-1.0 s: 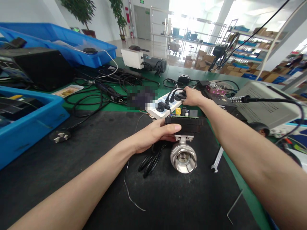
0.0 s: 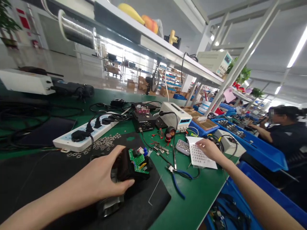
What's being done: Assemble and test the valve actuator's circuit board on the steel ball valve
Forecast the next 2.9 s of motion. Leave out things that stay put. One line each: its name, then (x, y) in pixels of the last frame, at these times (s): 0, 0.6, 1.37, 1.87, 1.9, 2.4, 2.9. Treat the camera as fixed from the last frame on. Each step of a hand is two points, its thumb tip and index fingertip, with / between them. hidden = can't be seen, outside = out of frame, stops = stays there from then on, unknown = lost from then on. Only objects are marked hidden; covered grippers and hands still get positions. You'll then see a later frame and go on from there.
valve actuator with green circuit board on steel ball valve: (114, 171) (126, 174) stops

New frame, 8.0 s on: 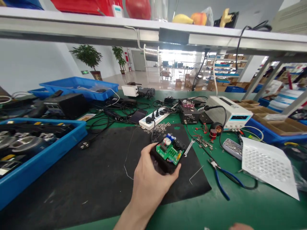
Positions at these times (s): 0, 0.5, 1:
valve actuator with green circuit board on steel ball valve: (167, 155) (142, 177) (157, 142)
left hand: (175, 164)/(156, 145) (154, 186)/(130, 164) (167, 149)/(148, 135)

